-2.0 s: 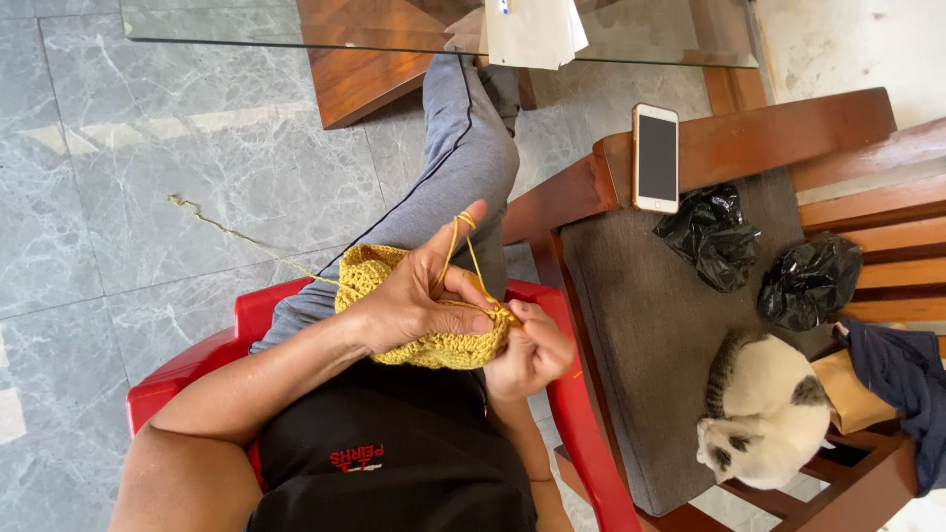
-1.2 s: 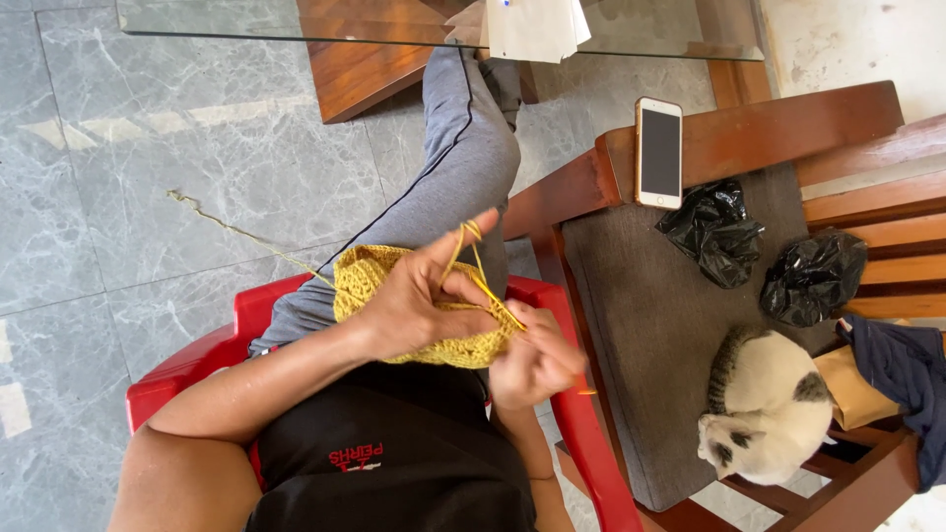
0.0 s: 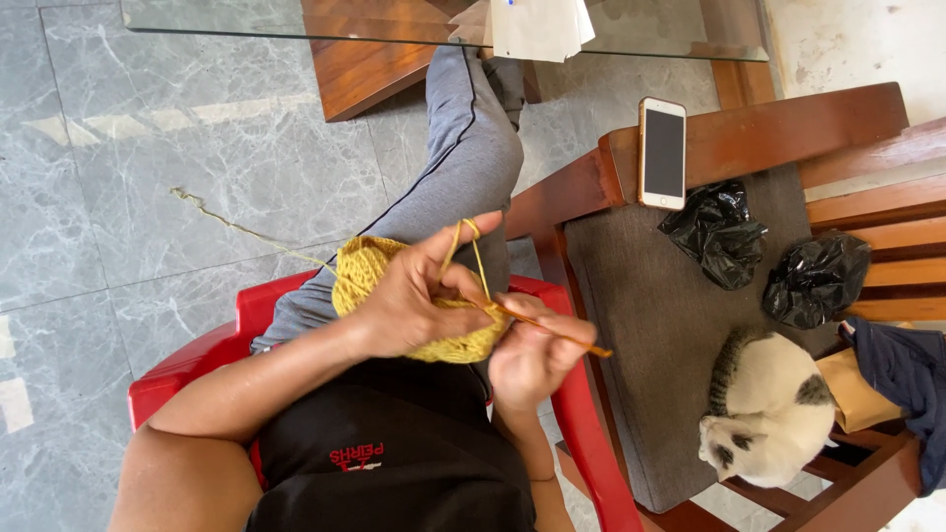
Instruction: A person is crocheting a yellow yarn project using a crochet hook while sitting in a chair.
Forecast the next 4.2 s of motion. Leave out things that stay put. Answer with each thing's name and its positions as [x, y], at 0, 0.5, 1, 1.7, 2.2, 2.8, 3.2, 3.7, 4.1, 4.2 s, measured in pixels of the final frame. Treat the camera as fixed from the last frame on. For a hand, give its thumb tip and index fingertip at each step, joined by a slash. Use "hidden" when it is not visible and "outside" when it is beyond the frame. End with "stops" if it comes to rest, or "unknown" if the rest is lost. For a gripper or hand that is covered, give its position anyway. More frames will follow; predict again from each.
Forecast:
yellow crochet piece: [429, 347] [441, 347] [441, 343] [439, 343] [443, 353] [433, 346] [439, 350] [451, 344] stops
orange crochet hook: [544, 325] [550, 317] [549, 347] [562, 354] [511, 326] [552, 339] [528, 318] [566, 333] [556, 344] [559, 345]
left hand: [491, 335]/[496, 218] [485, 332]/[505, 240] [474, 309]/[489, 223] [484, 317]/[489, 290] [491, 323]/[491, 226] [466, 323]/[499, 249] [488, 334]/[513, 266] [426, 301]/[460, 319] [447, 282]/[449, 292] [443, 286]/[500, 250]
right hand: [546, 331]/[545, 327] [561, 322]/[562, 319] [550, 339]/[560, 347] [561, 346]/[568, 349] [511, 328]/[521, 331] [566, 346]/[565, 345] [544, 322]/[540, 321] [575, 336]/[576, 325] [564, 345]/[565, 340] [565, 346]/[565, 341]

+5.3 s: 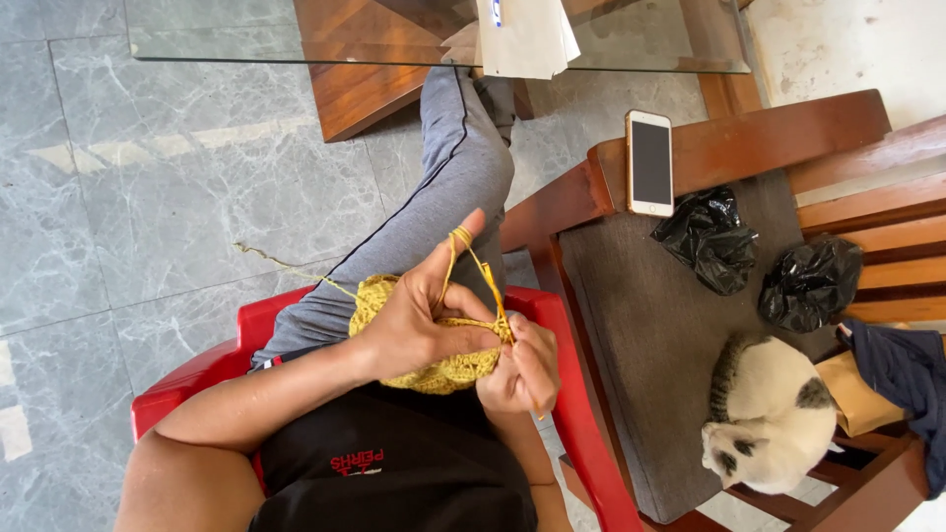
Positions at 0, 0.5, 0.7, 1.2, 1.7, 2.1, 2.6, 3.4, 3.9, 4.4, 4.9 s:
yellow crochet piece: [433, 372] [424, 363] [423, 362] [442, 352] [405, 223] [412, 226] [410, 238] [410, 236] [413, 228] [413, 229] [416, 239]
orange crochet hook: [508, 334] [545, 343] [549, 338] [538, 303] [519, 278] [501, 304] [536, 304] [536, 309] [490, 332] [519, 333] [522, 313]
left hand: [501, 351]/[481, 217] [453, 345]/[492, 242] [457, 332]/[495, 246] [496, 320]/[505, 199] [461, 299]/[472, 216] [475, 310]/[479, 225] [454, 309]/[471, 239] [453, 313]/[478, 251] [468, 303]/[477, 235] [464, 309]/[476, 250] [482, 324]/[491, 290]
right hand: [509, 345]/[518, 352] [569, 352]/[563, 346] [575, 342]/[571, 335] [548, 311]/[550, 307] [526, 275]/[529, 276] [495, 298]/[505, 311] [556, 307]/[549, 302] [556, 311]/[550, 308] [478, 318]/[487, 326] [521, 332]/[524, 334] [538, 314]/[537, 314]

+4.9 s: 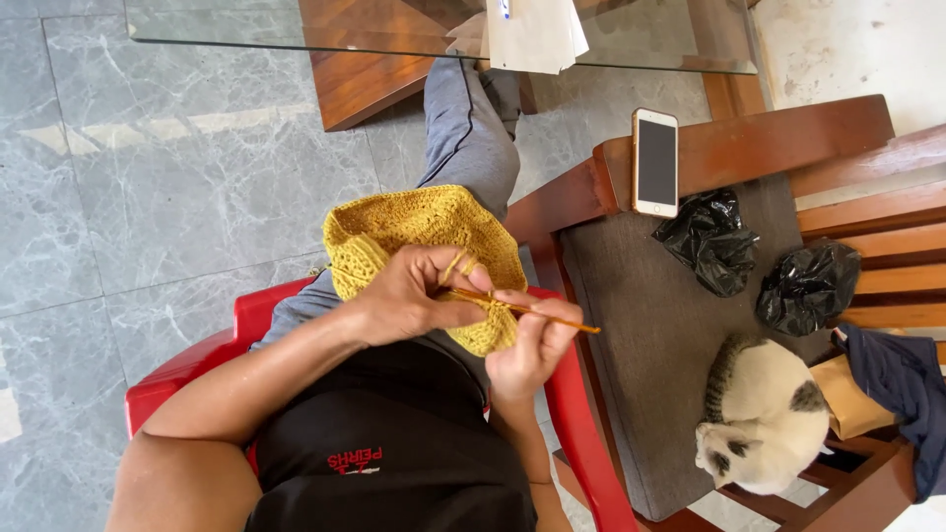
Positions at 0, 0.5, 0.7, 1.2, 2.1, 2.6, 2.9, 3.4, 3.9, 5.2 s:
yellow crochet piece: [421, 233] [436, 238] [414, 236] [414, 235] [415, 238] [413, 233] [414, 234] [404, 235] [399, 235] [412, 236]
orange crochet hook: [526, 310] [539, 309] [545, 315] [499, 310] [510, 316] [542, 332] [540, 329] [537, 317] [506, 318] [494, 321]
left hand: [487, 321]/[497, 288] [436, 280]/[447, 315] [478, 366]/[476, 199] [487, 332]/[467, 202] [486, 333]/[493, 224] [467, 325]/[500, 254] [458, 328]/[495, 270] [479, 311]/[476, 192] [468, 318]/[462, 193] [478, 320]/[490, 240]
right hand: [543, 313]/[542, 312] [555, 308]/[551, 308] [550, 321]/[547, 318] [498, 323]/[509, 326] [520, 325]/[524, 330] [566, 343]/[562, 338] [565, 334]/[562, 330] [552, 320]/[549, 324] [496, 315]/[514, 327] [492, 330]/[493, 333]

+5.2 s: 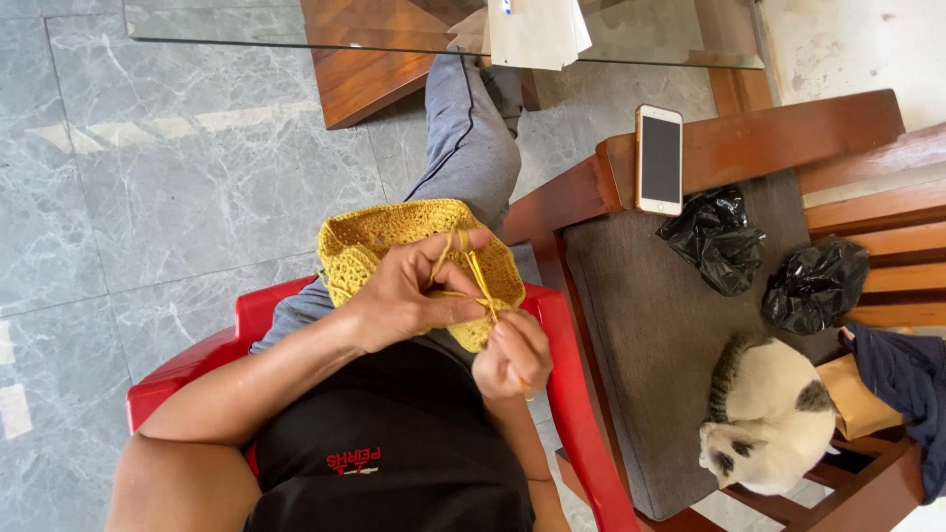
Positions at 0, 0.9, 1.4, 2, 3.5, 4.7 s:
yellow crochet piece: [414, 233] [445, 288] [417, 236] [419, 234] [407, 243] [408, 239]
orange crochet hook: [497, 319] [540, 310] [534, 326] [504, 316] [538, 333] [529, 316]
left hand: [480, 318]/[492, 237] [439, 249]/[436, 253] [490, 316]/[494, 228] [490, 323]/[498, 246] [496, 317]/[448, 193] [488, 329]/[495, 227]
right hand: [494, 328]/[496, 331] [557, 308]/[547, 311] [550, 332]/[549, 328] [512, 322]/[511, 322] [543, 329]/[547, 337] [538, 319]/[536, 320]

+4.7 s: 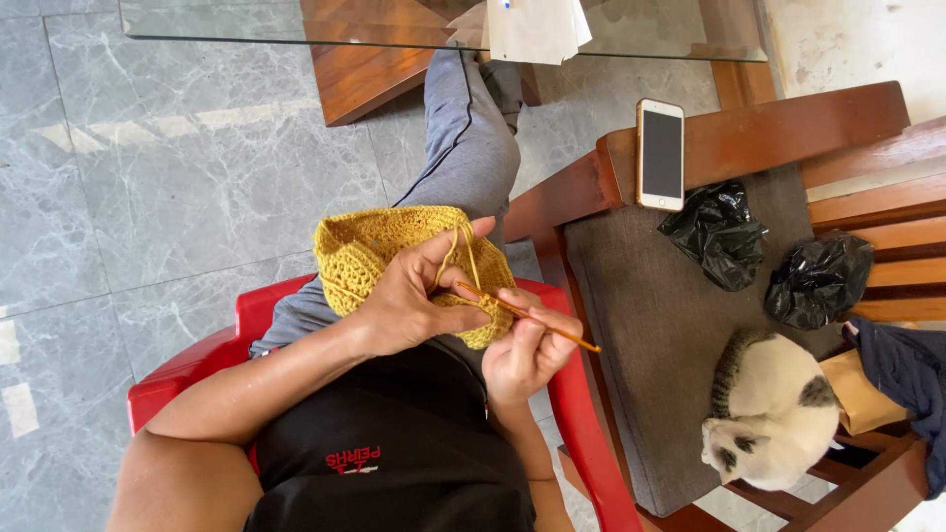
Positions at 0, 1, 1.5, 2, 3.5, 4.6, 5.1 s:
orange crochet hook: [529, 316] [539, 312] [529, 318] [545, 305] [525, 310] [501, 324] [544, 331]
left hand: [487, 329]/[494, 226] [462, 331]/[498, 251] [488, 332]/[490, 226] [477, 317]/[499, 243] [484, 326]/[491, 294] [493, 330]/[459, 196] [467, 323]/[488, 225]
right hand: [537, 319]/[535, 319] [567, 313]/[564, 308] [538, 321]/[543, 324] [560, 309]/[562, 307] [543, 314]/[544, 315] [504, 331]/[509, 337] [570, 340]/[568, 337]

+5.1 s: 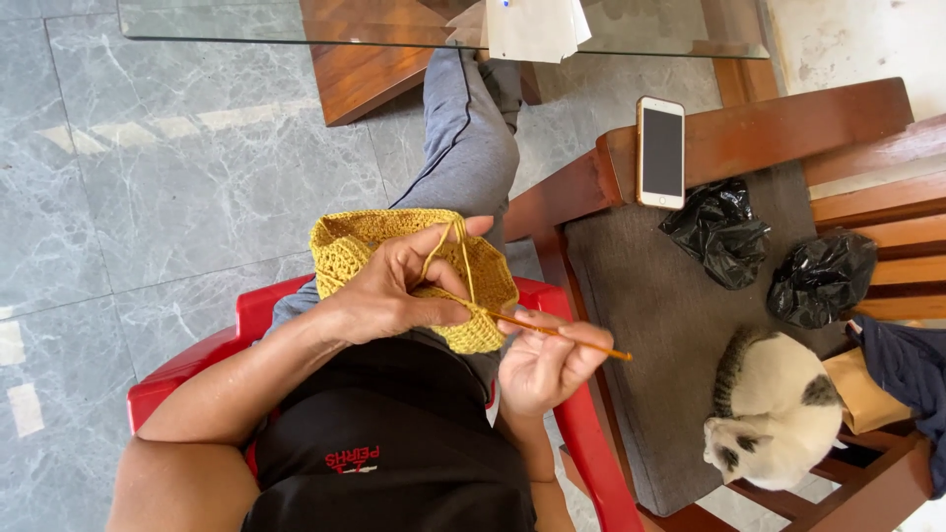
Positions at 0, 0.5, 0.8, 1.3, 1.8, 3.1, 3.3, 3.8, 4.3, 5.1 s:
yellow crochet piece: [392, 236] [408, 243] [399, 237] [407, 243] [436, 307] [452, 330] [450, 330] [452, 326] [443, 326] [439, 327]
orange crochet hook: [544, 330] [501, 316] [539, 335] [524, 303] [540, 304] [547, 310] [549, 311] [525, 368] [543, 338] [519, 322]
left hand: [467, 322]/[488, 223] [487, 335]/[493, 222] [455, 322]/[490, 236] [490, 333]/[507, 238] [442, 273]/[407, 305] [482, 323]/[487, 211] [473, 322]/[486, 212] [469, 312]/[473, 202] [466, 313]/[481, 224] [475, 323]/[481, 217]
right hand: [570, 338]/[568, 335] [507, 329]/[508, 334] [556, 344]/[559, 340] [537, 306]/[537, 308] [558, 302]/[555, 303] [560, 315]/[565, 311] [575, 318]/[570, 307] [507, 345]/[518, 357] [565, 344]/[565, 346] [527, 328]/[528, 330]

